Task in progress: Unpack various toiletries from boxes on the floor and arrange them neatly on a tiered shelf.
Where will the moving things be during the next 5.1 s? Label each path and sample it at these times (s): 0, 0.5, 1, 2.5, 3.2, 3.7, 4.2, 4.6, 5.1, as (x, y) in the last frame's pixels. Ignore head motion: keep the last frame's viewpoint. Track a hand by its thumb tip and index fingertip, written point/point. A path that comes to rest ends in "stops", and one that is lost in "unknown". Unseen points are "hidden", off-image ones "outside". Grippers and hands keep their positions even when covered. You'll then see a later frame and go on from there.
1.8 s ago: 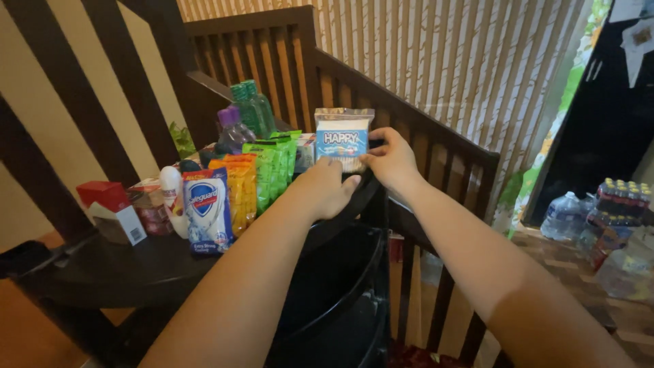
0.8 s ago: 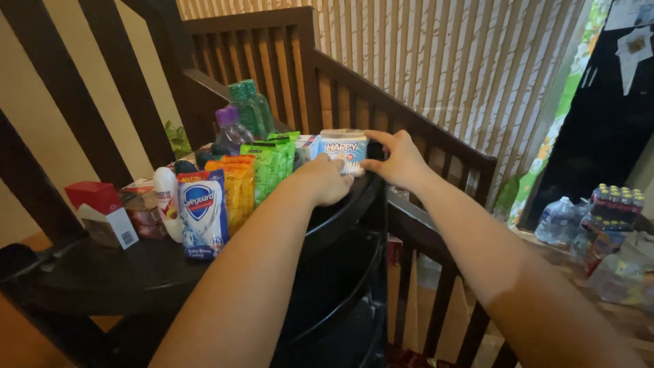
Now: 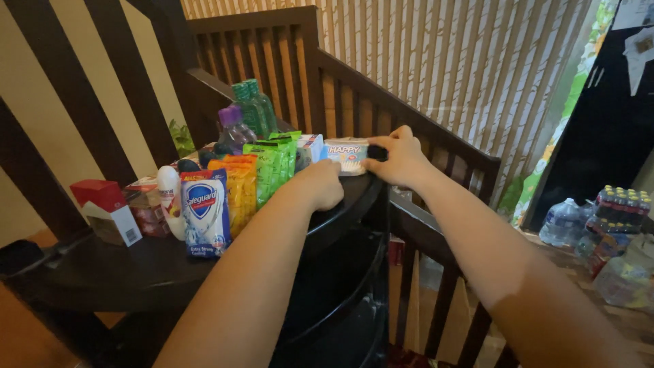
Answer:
left hand: (338, 183)/(337, 171) (342, 166)/(348, 154) (390, 231)/(402, 207) outside outside outside outside outside outside
right hand: (364, 168)/(369, 145) (384, 159)/(386, 144) (421, 213)/(416, 183) outside outside outside outside outside outside

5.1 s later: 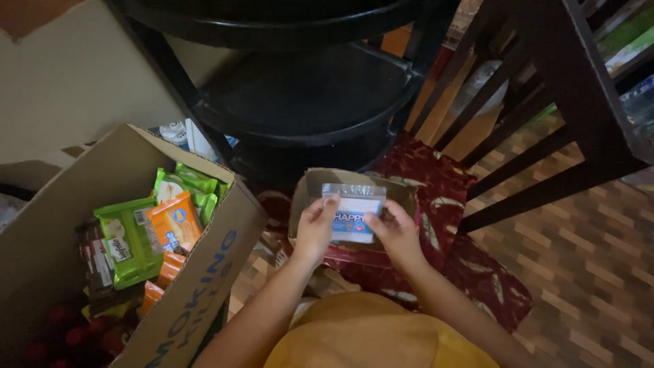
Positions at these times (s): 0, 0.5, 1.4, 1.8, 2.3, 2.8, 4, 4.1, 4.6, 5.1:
HAPPY cotton buds pack: (353, 214) (367, 222) (377, 162) (430, 33) outside outside outside outside outside outside
left hand: (333, 199)/(344, 202) (347, 198)/(359, 199) (347, 172)/(350, 159) (380, 53)/(366, 25) outside outside outside outside outside outside
right hand: (366, 218)/(367, 208) (398, 206)/(387, 206) (406, 173)/(403, 158) (472, 54)/(495, 3) outside outside outside outside outside outside

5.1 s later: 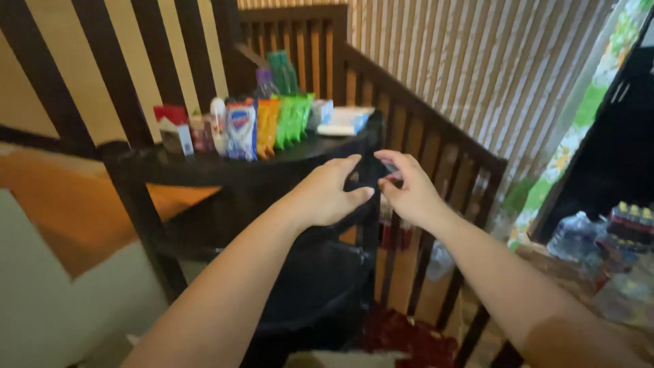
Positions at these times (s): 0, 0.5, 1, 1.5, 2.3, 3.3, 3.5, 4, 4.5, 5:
HAPPY cotton buds pack: outside outside outside outside outside outside (343, 367) (353, 352) (350, 252) (349, 123)
left hand: (370, 194)/(358, 161) (350, 283)/(334, 247) outside/(315, 358) outside outside outside outside outside/(338, 364) (327, 278)/(321, 265) (315, 147)/(309, 118)
right hand: (382, 183)/(377, 155) (380, 258)/(374, 233) (355, 346)/(347, 345) outside outside outside/(359, 362) outside (378, 355)/(372, 350) (374, 263)/(376, 245) (378, 134)/(399, 97)

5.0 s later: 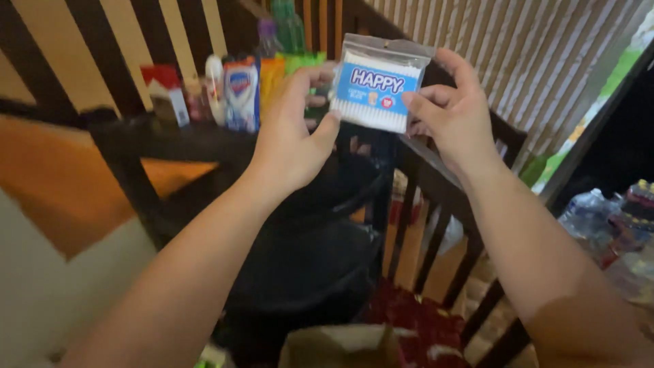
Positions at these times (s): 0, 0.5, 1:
HAPPY cotton buds pack: (379, 85) (354, 74) (351, 83)
left hand: (335, 116)/(329, 80) (354, 74)/(349, 84) (352, 89)/(349, 115)
right hand: (408, 100)/(433, 55) (371, 80)/(378, 70) (366, 94)/(375, 81)

